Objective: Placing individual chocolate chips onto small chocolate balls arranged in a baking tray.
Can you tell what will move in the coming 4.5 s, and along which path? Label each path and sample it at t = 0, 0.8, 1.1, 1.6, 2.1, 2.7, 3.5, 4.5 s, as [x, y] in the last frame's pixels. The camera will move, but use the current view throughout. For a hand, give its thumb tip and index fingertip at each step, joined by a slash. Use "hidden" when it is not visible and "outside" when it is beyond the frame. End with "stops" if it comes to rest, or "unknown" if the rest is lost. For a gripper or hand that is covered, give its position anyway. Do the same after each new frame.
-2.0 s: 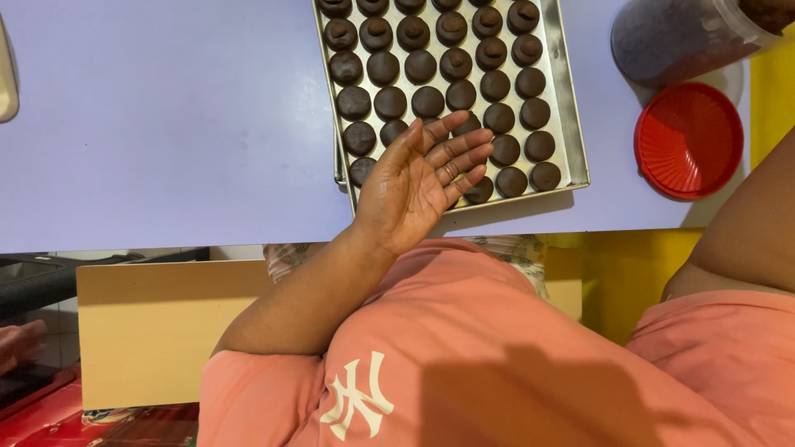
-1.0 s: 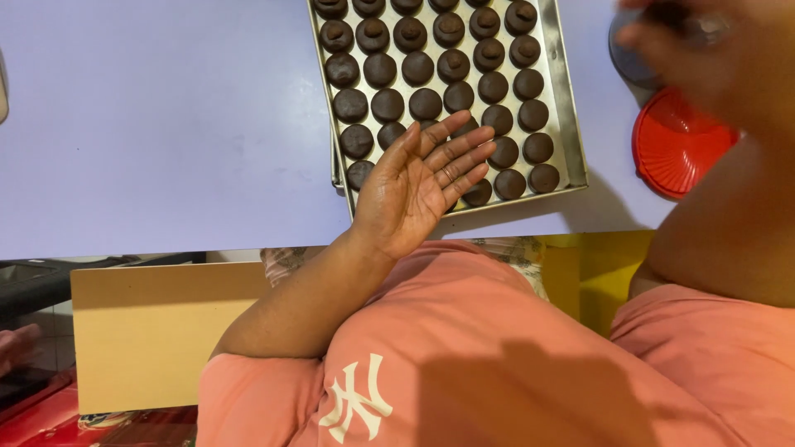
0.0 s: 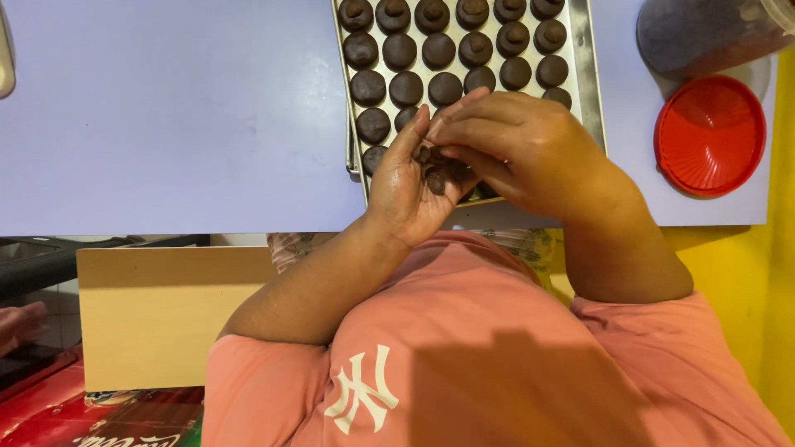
handful of chocolate chips: [434, 168] [450, 165] [450, 164] [450, 163] [450, 163] [449, 170] [454, 174] [448, 173]
chocolate chip: hidden [585, 42] [559, 69] [559, 66] [555, 68] [557, 65] [557, 65] hidden
chocolate chip: hidden hidden hidden hidden hidden hidden [480, 138] [441, 45]
left hand: [426, 107]/[479, 94] [426, 105]/[488, 99] [427, 104]/[487, 99] [428, 103]/[486, 99] [427, 102]/[485, 98] [424, 104]/[481, 99] [430, 106]/[491, 104] [422, 108]/[480, 109]
right hand: [452, 143]/[435, 137] [591, 44]/[584, 31] [569, 69]/[557, 59] [572, 64]/[561, 60] [566, 72]/[559, 65] [476, 129]/[449, 138] [500, 128]/[487, 139] [451, 32]/[448, 34]

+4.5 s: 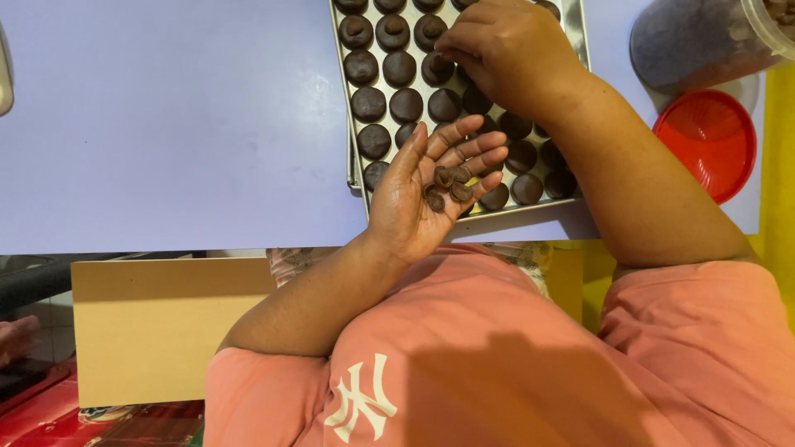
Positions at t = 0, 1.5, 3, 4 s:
handful of chocolate chips: [447, 186] [437, 178] [426, 177] [427, 175]
left hand: [421, 123]/[478, 123] [398, 119]/[461, 103] [390, 121]/[444, 110] [390, 122]/[435, 121]
right hand: [448, 47]/[446, 49] [478, 133]/[470, 122] [436, 57]/[405, 32] [418, 61]/[404, 67]

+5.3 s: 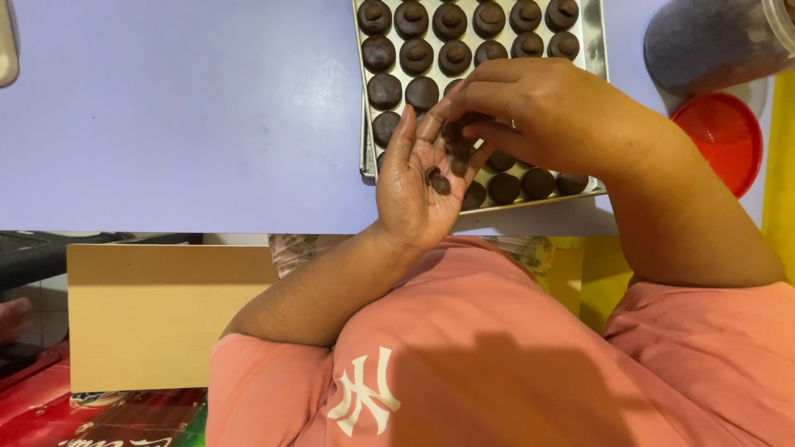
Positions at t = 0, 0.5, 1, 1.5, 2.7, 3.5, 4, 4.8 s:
chocolate chip: [455, 125] [390, 41] [377, 56] [379, 48] stops
chocolate chip: hidden hidden hidden hidden [574, 29] [532, 78] stops
chocolate chip: hidden hidden hidden hidden hidden hidden [540, 95] [563, 106]
right hand: [470, 129]/[442, 116] [393, 46]/[385, 38] [384, 51]/[373, 49] [397, 27]/[392, 27] [588, 32]/[573, 20] [548, 80]/[535, 72] [554, 76]/[540, 74] [558, 93]/[547, 81]

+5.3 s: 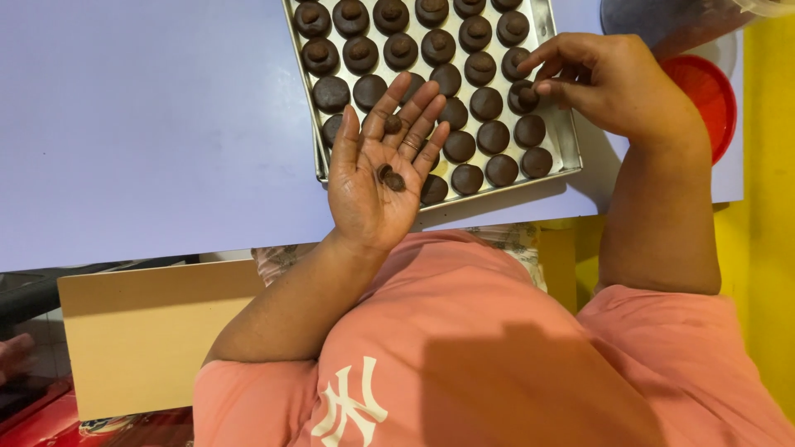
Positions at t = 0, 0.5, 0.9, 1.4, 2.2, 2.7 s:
chocolate chip: hidden hidden hidden [382, 173] [500, 84] [481, 98]
right hand: [538, 91]/[523, 72] [560, 86]/[540, 70] [546, 83]/[531, 74] [392, 174]/[382, 165] [507, 80]/[501, 68] [490, 94]/[484, 91]

